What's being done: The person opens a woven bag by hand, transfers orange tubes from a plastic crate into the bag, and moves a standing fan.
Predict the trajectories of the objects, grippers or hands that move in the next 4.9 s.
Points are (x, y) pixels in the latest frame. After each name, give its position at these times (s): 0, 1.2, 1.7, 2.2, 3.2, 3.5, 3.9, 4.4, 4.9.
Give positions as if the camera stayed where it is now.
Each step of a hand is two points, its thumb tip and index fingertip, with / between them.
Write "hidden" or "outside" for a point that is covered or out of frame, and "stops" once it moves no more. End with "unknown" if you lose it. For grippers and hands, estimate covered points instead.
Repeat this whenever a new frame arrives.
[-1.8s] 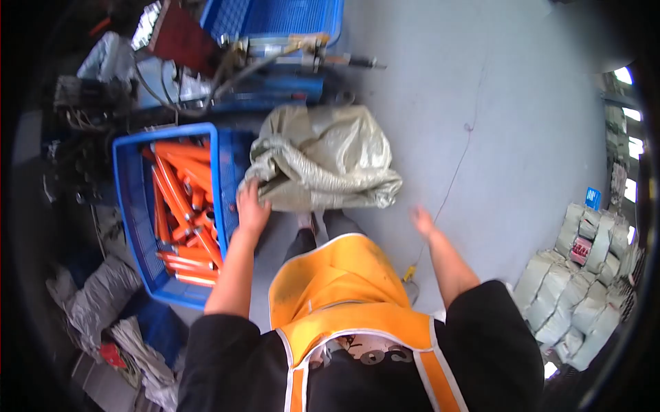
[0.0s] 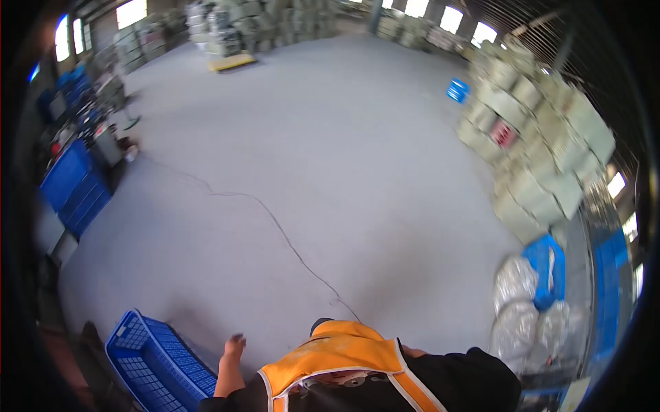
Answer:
left hand: (244, 339)/(243, 336) (133, 214)/(133, 216) (127, 185)/(129, 188) (116, 152)/(117, 154) (134, 100)/(133, 102) (141, 100)/(141, 102) (142, 89)/(142, 91) (141, 87)/(141, 90) (136, 81)/(135, 84)
right hand: (394, 359)/(391, 356) (229, 188)/(232, 191) (187, 128)/(189, 131) (177, 126)/(178, 129) (171, 77)/(173, 78) (181, 85)/(182, 86) (180, 73)/(181, 74) (147, 67)/(147, 69) (118, 74)/(117, 75)

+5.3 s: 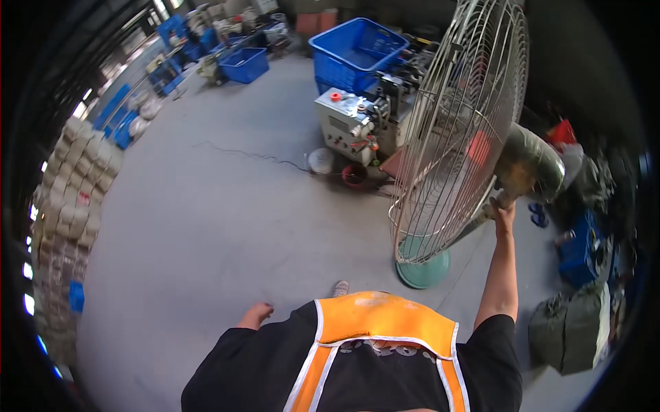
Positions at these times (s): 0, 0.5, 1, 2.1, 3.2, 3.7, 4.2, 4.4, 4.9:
standing fan with green base: (474, 154) (469, 146) (470, 139) (506, 196) hidden hidden hidden hidden hidden
left hand: (273, 312)/(273, 310) (295, 307)/(295, 302) (293, 313)/(292, 310) (243, 295)/(245, 293) (201, 207)/(202, 208) (193, 119)/(195, 121) (194, 111)/(195, 113) (195, 114)/(196, 115) (192, 84)/(193, 86)
right hand: (494, 199)/(505, 191) (493, 196)/(498, 192) (494, 201)/(503, 196) (416, 309)/(418, 305) (261, 122)/(263, 122) (252, 109)/(254, 112) (243, 69)/(244, 70) (236, 67)/(237, 68) (227, 65)/(229, 66)

